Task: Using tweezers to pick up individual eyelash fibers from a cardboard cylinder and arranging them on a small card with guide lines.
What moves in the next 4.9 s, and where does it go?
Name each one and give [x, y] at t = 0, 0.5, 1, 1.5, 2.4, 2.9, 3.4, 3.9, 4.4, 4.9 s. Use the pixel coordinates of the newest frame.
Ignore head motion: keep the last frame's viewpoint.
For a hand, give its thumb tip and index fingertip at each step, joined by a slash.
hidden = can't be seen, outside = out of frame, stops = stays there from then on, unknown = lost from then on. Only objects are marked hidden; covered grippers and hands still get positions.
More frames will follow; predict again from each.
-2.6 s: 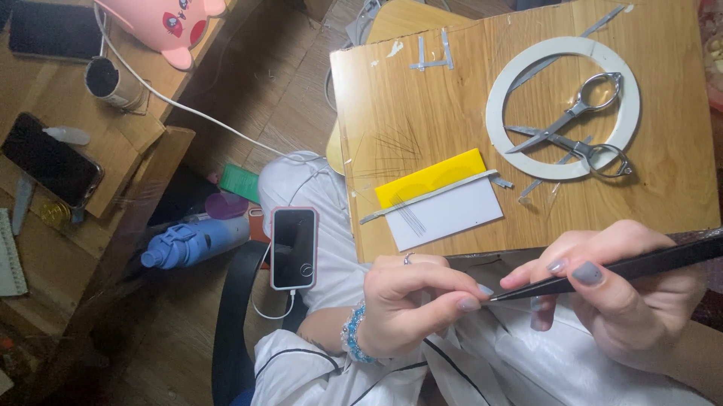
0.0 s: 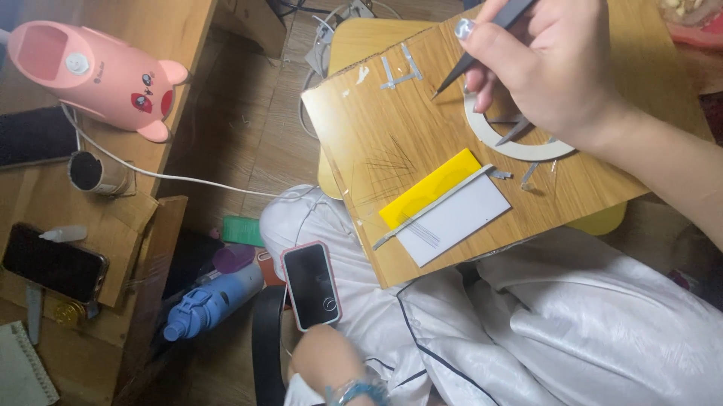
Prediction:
black tweezers: [497, 25] outside [576, 199] [566, 210] [572, 233] stops
right hand: [466, 27]/[478, 51] [474, 20]/[477, 48] [519, 203]/[494, 214] [512, 205]/[488, 220] [528, 230]/[529, 268] [530, 227]/[530, 266] [533, 229]/[526, 257] [532, 228]/[501, 228] [530, 219]/[525, 256] [532, 223]/[535, 266]

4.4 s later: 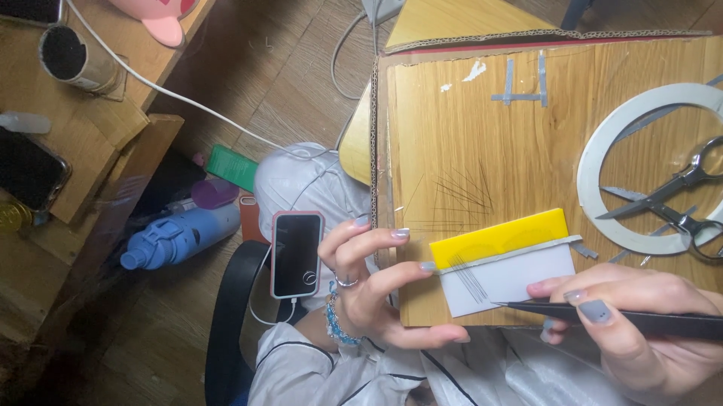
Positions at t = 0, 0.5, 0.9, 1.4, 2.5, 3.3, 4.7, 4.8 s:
black tweezers: [627, 320] [624, 321] [624, 321] [625, 320] [623, 322] [618, 334] [619, 278] [618, 280]
left hand: [463, 338]/[416, 269] [467, 340]/[422, 270] [468, 341]/[424, 271] [467, 339]/[424, 273] [470, 357]/[468, 270] [377, 328]/[362, 265] [368, 257]/[363, 227] [369, 256]/[366, 227]
right hand: [586, 299]/[554, 325] [584, 302]/[556, 336] [582, 301]/[551, 324] [583, 305]/[553, 327] [581, 308]/[553, 330] [589, 341]/[579, 304] [544, 252]/[562, 229] [544, 256]/[562, 232]

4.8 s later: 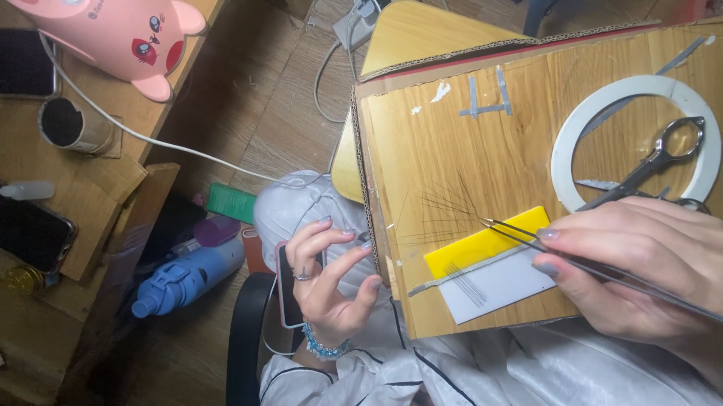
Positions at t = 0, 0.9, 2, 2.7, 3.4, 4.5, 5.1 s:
black tweezers: [608, 272] [638, 253] [699, 146] [636, 341] [602, 364] [597, 340] [612, 290]
left hand: [373, 277]/[366, 250] [381, 290]/[371, 262] [406, 330]/[395, 296] [470, 349]/[434, 311] [470, 359]/[415, 313] [462, 354]/[419, 317] [462, 353]/[419, 316]
right hand: [537, 257]/[549, 232] [601, 244]/[598, 229] [605, 121]/[599, 142] [590, 323]/[587, 313] [569, 366]/[561, 335] [540, 327]/[539, 317] [569, 284]/[555, 295]

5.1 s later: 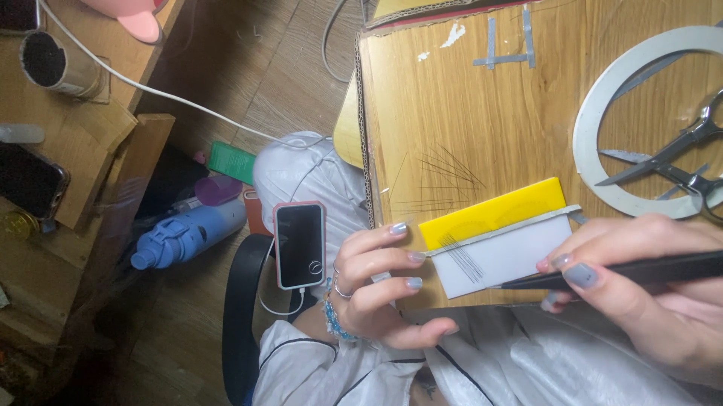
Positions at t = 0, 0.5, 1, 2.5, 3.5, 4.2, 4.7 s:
black tweezers: [627, 272] [622, 214] [617, 217] [616, 213] [616, 206] [618, 205] [623, 201]
left hand: [453, 327]/[410, 286] [452, 326]/[411, 285] [449, 326]/[411, 286] [454, 328]/[417, 287] [450, 333]/[417, 278] [471, 373]/[460, 256] [472, 383]/[460, 253]
right hand: [579, 263]/[561, 273] [556, 232]/[537, 246] [554, 231]/[537, 248] [552, 230]/[539, 247] [542, 228]/[539, 250] [539, 228]/[540, 257] [545, 229]/[539, 247]

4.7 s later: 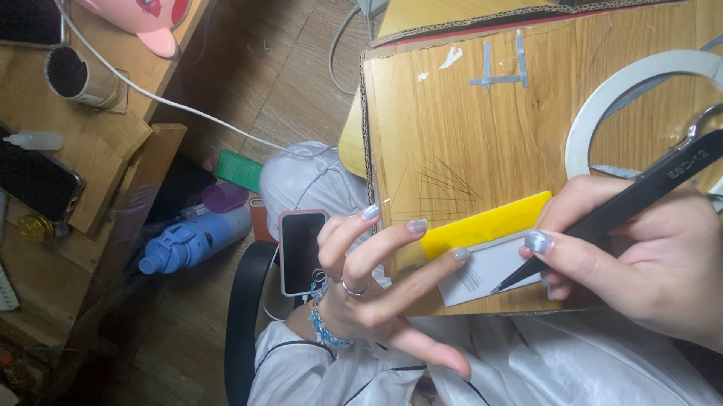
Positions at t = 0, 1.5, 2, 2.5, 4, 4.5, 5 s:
black tweezers: [612, 212] [607, 249] [600, 255] [601, 259] [643, 372] [651, 393] [651, 393]
left hand: [467, 387]/[456, 260] [357, 257]/[348, 230] [363, 254]/[355, 228] [365, 254]/[357, 229] [454, 353]/[456, 334] [459, 371]/[458, 367] [462, 372]/[461, 368]
right hand: [539, 238]/[533, 256] [551, 231]/[571, 209] [534, 239]/[555, 213] [533, 235]/[549, 214] [620, 374]/[620, 348] [605, 384]/[607, 362] [614, 384]/[620, 369]

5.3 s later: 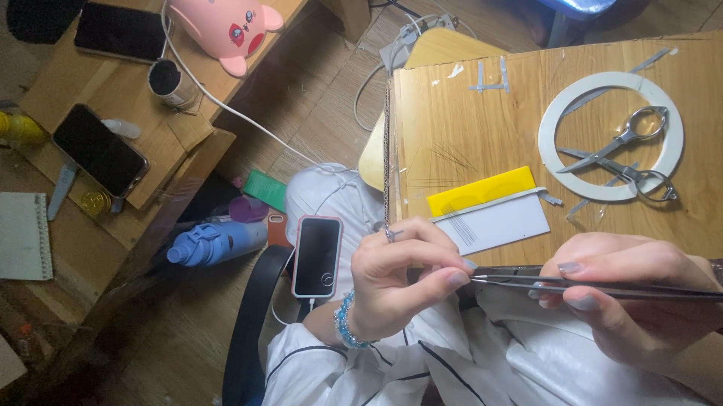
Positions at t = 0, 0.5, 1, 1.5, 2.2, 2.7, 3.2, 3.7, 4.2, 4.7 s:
black tweezers: [604, 288] [604, 289] [603, 291] [607, 294] [591, 323] [590, 324] [593, 322] [599, 303] [600, 295] [595, 294]
left hand: [462, 270]/[462, 272] [463, 272]/[465, 269] [463, 273]/[464, 272] [464, 271]/[464, 270] [461, 272]/[459, 268] [460, 273]/[459, 269] [459, 274]/[459, 268] [454, 285]/[460, 273] [464, 295]/[465, 288] [457, 299]/[457, 292]
right hand: [581, 292]/[580, 270] [582, 291]/[573, 269] [579, 291]/[576, 273] [587, 295]/[589, 276] [569, 319]/[579, 299] [565, 318]/[573, 297] [572, 316]/[579, 300] [582, 298]/[581, 284] [573, 298]/[569, 279] [570, 303]/[558, 280]

